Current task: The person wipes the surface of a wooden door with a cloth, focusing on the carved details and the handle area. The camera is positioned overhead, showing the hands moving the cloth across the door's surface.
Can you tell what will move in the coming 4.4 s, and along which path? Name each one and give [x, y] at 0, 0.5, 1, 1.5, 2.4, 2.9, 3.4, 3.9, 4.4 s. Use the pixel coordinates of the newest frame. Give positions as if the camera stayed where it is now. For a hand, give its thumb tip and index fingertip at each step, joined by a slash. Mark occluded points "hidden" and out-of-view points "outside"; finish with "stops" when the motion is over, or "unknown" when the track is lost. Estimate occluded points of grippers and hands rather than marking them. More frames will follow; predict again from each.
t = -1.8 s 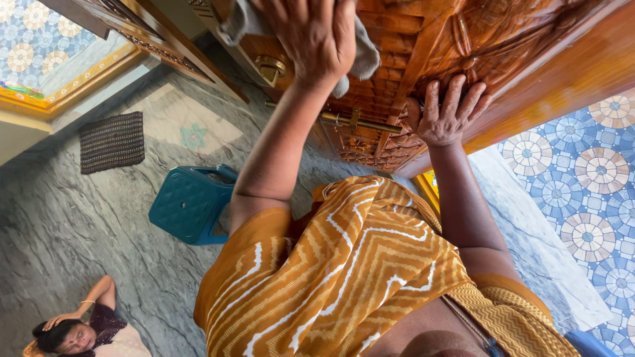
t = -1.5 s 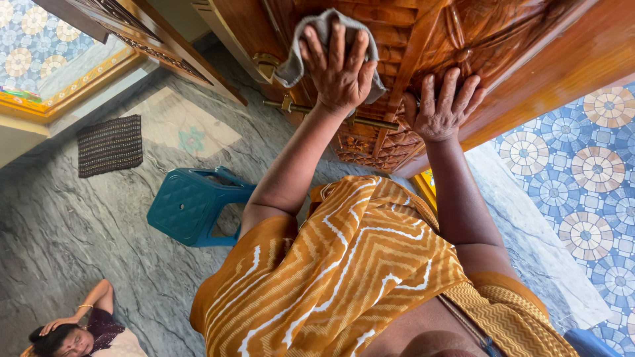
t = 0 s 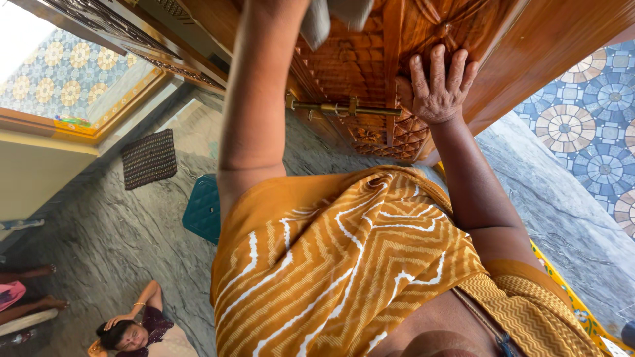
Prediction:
grey cloth: hidden hidden [341, 22] [362, 66] [354, 80] [390, 71] [407, 49] [426, 23] outside
right hand: [405, 83]/[415, 59] [401, 86]/[413, 62] [397, 90]/[412, 65] [405, 91]/[414, 69] [407, 90]/[413, 66] [369, 110]/[387, 81] unknown

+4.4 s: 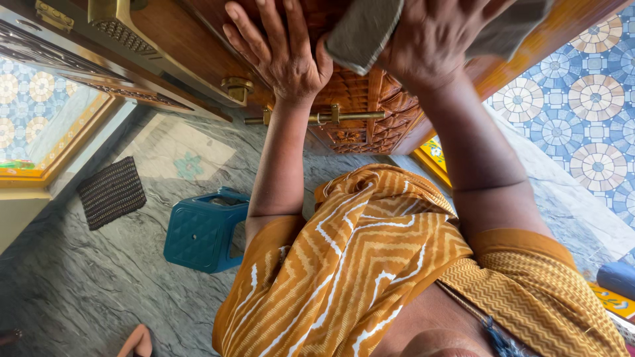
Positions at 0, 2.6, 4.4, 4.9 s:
left hand: [325, 34]/outside [317, 63]/[288, 30] [352, 55]/[338, 26] [376, 64]/[372, 36]

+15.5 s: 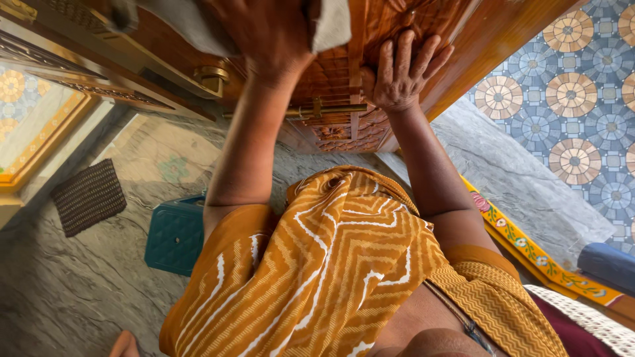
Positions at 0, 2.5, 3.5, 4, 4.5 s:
grey cloth: hidden [316, 50] hidden hidden [410, 67]
right hand: [366, 68]/[390, 42] [324, 61]/[348, 24] unknown

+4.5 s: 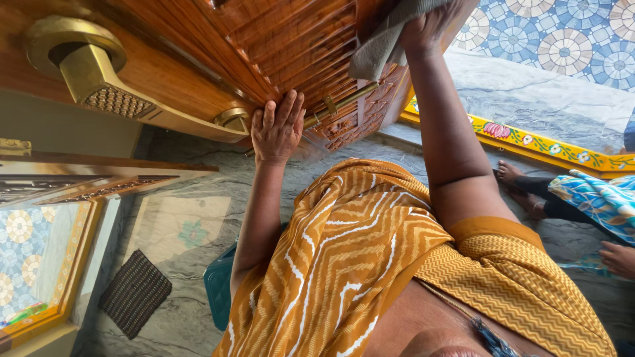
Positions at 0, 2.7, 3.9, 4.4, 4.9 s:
grey cloth: [392, 35] [361, 52] hidden hidden [317, 61]
left hand: [303, 109]/[302, 92] [310, 108]/[310, 91] [309, 133]/[301, 115] [302, 154]/[294, 139] [349, 157]/[347, 139]
right hand: [420, 4]/outside [374, 34]/[402, 7] unknown

